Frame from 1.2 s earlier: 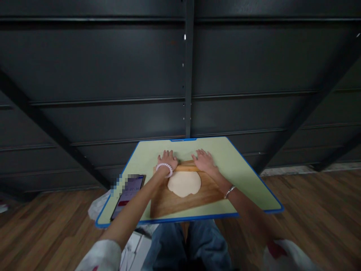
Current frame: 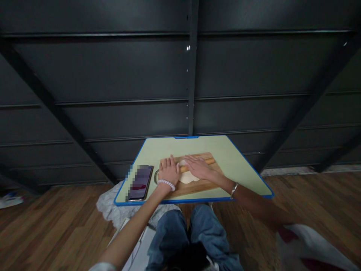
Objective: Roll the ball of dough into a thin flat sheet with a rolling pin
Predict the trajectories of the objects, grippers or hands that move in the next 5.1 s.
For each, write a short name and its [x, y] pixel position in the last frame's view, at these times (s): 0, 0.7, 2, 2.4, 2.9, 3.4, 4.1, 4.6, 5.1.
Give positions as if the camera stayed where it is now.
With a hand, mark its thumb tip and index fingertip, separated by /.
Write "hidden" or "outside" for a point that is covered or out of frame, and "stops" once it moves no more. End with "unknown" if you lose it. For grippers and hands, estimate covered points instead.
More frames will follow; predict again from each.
wooden rolling pin: [186, 167] [184, 162] [190, 177] [190, 170] [191, 166] [191, 163] [190, 171] [190, 175] [190, 180]
left hand: [178, 165]/[172, 159] [172, 156]/[168, 149] [183, 180]/[180, 169] [186, 164]/[183, 158] [188, 154]/[187, 157] [187, 152]/[185, 154] [187, 165]/[188, 158] [184, 178]/[186, 169] [181, 184]/[188, 177]
right hand: [188, 165]/[184, 160] [176, 153]/[174, 149] [196, 181]/[189, 174] [193, 167]/[191, 160] [191, 158]/[191, 155] unknown

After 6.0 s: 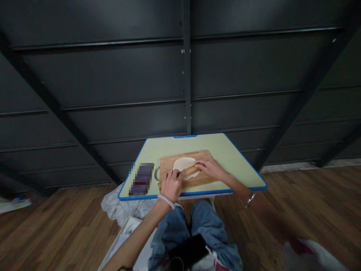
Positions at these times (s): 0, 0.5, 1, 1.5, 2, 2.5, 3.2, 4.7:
wooden rolling pin: [190, 171] [185, 167] [181, 161] [183, 164] [185, 169] [189, 172] [191, 175] [193, 162]
left hand: [181, 179]/[185, 171] [179, 168]/[177, 160] [173, 157]/[171, 154] [179, 163]/[176, 158] [184, 176]/[185, 164] [189, 187]/[191, 170] [191, 189]/[192, 174] [190, 156]/[191, 150]
right hand: [196, 167]/[194, 165] [186, 156]/[183, 155] [175, 148]/[175, 148] [183, 154]/[180, 153] [190, 160]/[184, 157] [197, 168]/[190, 166] [201, 175]/[196, 172] [198, 156]/[198, 154]

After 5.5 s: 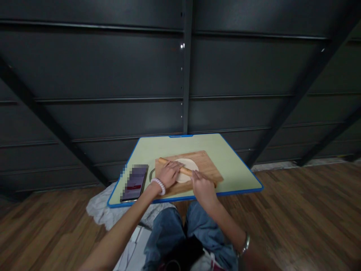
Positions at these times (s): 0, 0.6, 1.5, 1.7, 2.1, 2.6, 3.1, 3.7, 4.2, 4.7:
wooden rolling pin: [186, 171] [185, 176] [184, 180] [182, 181] [181, 176] [180, 166] [181, 173] [183, 180] [192, 142] [200, 151]
left hand: [178, 170]/[184, 166] [173, 176]/[181, 173] [172, 181]/[174, 177] [172, 185]/[173, 180] [178, 177]/[177, 167] [174, 157]/[171, 152] [178, 169]/[174, 158] [177, 184]/[180, 176] [173, 175]/[177, 165] [190, 165]/[190, 158]
right hand: [193, 178]/[192, 173] [197, 182]/[195, 175] [200, 185]/[192, 180] [202, 184]/[192, 177] [197, 175]/[190, 167] [183, 154]/[185, 148] [187, 170]/[185, 163] [190, 184]/[185, 176] [198, 154]/[195, 152] [198, 150]/[197, 154]

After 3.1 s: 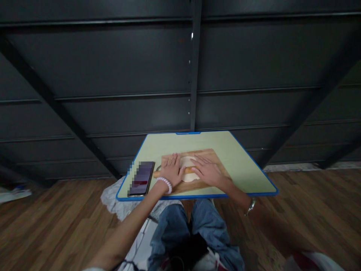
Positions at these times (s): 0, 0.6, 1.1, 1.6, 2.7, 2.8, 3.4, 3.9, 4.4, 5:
wooden rolling pin: [187, 171] [188, 178] [199, 139] [207, 149] [211, 152] stops
left hand: [184, 167]/[180, 156] [182, 182]/[185, 174] [178, 173]/[183, 163] [196, 163]/[197, 156] [198, 158]/[196, 153] [197, 158]/[196, 154] [185, 160]/[185, 159] [187, 161]/[187, 159] [191, 164]/[192, 159] [186, 162]/[185, 162]
right hand: [193, 168]/[191, 161] [196, 183]/[191, 175] [205, 152]/[202, 150] [205, 149]/[204, 152] [207, 149]/[208, 152] [207, 149]/[207, 152] unknown

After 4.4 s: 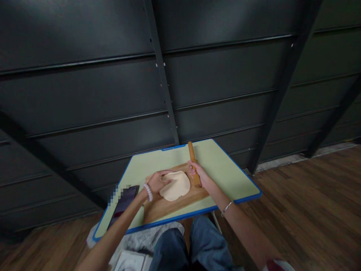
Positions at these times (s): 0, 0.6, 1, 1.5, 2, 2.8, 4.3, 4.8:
flat white dough: [175, 185] [175, 185] [180, 186] [176, 186] [180, 184] [152, 155] [174, 184] [174, 185]
left hand: [174, 181]/[176, 175] [170, 179]/[170, 179] [181, 181]/[181, 182] [175, 181]/[176, 173] [175, 186]/[177, 174] [156, 155]/[154, 160] [170, 178]/[169, 174] [174, 179]/[172, 175]

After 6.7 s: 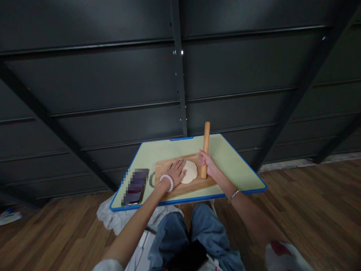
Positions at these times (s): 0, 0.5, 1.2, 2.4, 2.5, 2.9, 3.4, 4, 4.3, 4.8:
wooden rolling pin: [202, 151] [198, 148] [212, 148] [211, 144] [209, 141] [195, 152] [189, 169] [189, 164] stops
left hand: [186, 171]/[185, 162] [186, 171]/[185, 163] [186, 171]/[185, 163] [187, 171]/[189, 164] [189, 173]/[192, 165] [191, 181]/[196, 174] [183, 164]/[183, 155] [185, 157]/[185, 153] [186, 151]/[185, 146] [183, 151]/[180, 147]

